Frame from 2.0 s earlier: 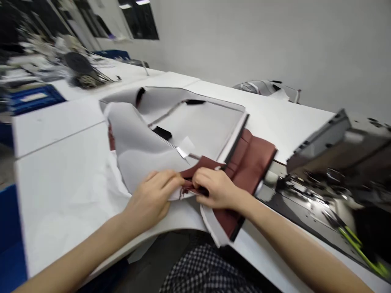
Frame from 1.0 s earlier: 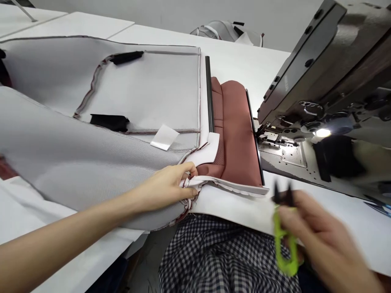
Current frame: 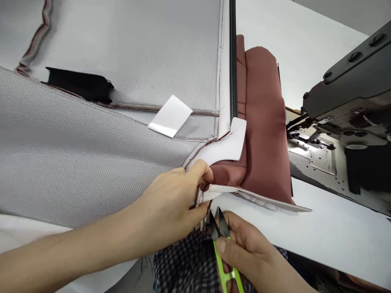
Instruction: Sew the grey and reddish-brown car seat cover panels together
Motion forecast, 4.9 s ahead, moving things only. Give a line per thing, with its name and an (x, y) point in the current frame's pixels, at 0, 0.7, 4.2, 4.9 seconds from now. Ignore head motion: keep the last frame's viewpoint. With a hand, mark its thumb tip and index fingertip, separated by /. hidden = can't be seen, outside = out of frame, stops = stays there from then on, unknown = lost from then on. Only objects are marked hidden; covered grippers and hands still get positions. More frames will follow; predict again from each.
grey and reddish-brown car seat cover: (128, 110) (136, 119) outside hidden
green-handled thread snips: (224, 252) (228, 251) hidden outside
left hand: (201, 198)/(205, 187) (198, 202)/(206, 193) outside/(66, 287) unknown
right hand: (215, 232)/(219, 244) (210, 232)/(219, 254) (157, 110)/(155, 120) unknown

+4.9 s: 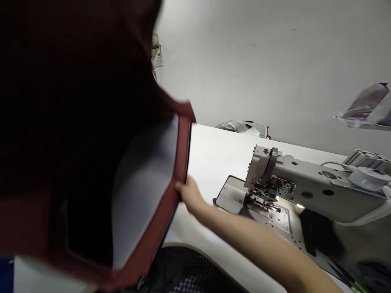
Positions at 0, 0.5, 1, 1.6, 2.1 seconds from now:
grey and reddish-brown car seat cover: (131, 189) (122, 189) (127, 177) (156, 191) (154, 161)

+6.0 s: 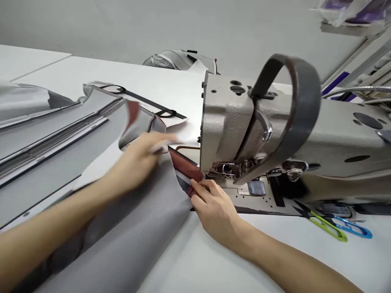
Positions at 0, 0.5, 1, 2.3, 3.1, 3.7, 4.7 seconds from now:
grey and reddish-brown car seat cover: (79, 167) (90, 160) (98, 193) (77, 210) (72, 212) (71, 210) (76, 215)
curved white fabric piece: hidden (115, 163) (125, 159) (134, 161) (133, 160) (136, 159) (142, 164)
right hand: (202, 200)/(193, 202) (204, 201)/(197, 201) (205, 202)/(198, 200) (219, 201)/(213, 204) (221, 207)/(210, 202) (221, 201)/(211, 197) (217, 198)/(218, 200)

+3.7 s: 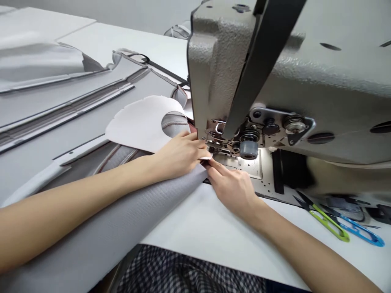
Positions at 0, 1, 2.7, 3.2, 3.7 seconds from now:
grey and reddish-brown car seat cover: (76, 146) (80, 151) (24, 102) outside hidden
curved white fabric piece: (141, 122) (145, 128) (165, 145) stops
right hand: (215, 174)/(207, 171) (212, 172)/(214, 175) (207, 178)/(200, 173) (149, 236)/(111, 225) unknown

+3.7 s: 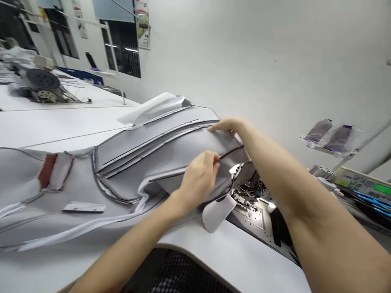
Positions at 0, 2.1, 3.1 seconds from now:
grey and reddish-brown car seat cover: (125, 167) (164, 200) (190, 192)
curved white fabric piece: (217, 213) (217, 213) (195, 180)
right hand: (214, 125)/(221, 122) (200, 246)/(199, 242) (212, 260)/(210, 258)

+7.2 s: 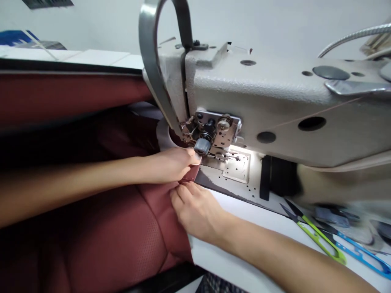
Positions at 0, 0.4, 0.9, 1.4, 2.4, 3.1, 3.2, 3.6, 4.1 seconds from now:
grey and reddish-brown car seat cover: (89, 203) (88, 206) (87, 200) (99, 192) (104, 198) (106, 182) (107, 183) (109, 200) (111, 197)
curved white fabric piece: (163, 136) (166, 134) (168, 127) (167, 127) (168, 131) (171, 126) (171, 129) (169, 134) (157, 137)
left hand: (189, 166)/(192, 172) (191, 165)/(192, 171) (186, 160)/(199, 161) (187, 158)/(193, 163) (193, 156)/(195, 160) (193, 157)/(194, 163) (193, 158)/(193, 163) (191, 158)/(194, 161) (189, 157)/(194, 160)
right hand: (175, 206)/(172, 196) (177, 204)/(173, 187) (182, 193)/(177, 179) (184, 210)/(179, 195) (190, 188)/(188, 184) (191, 192)/(188, 187) (190, 191)/(188, 186) (193, 184)/(195, 185) (193, 188)/(187, 185)

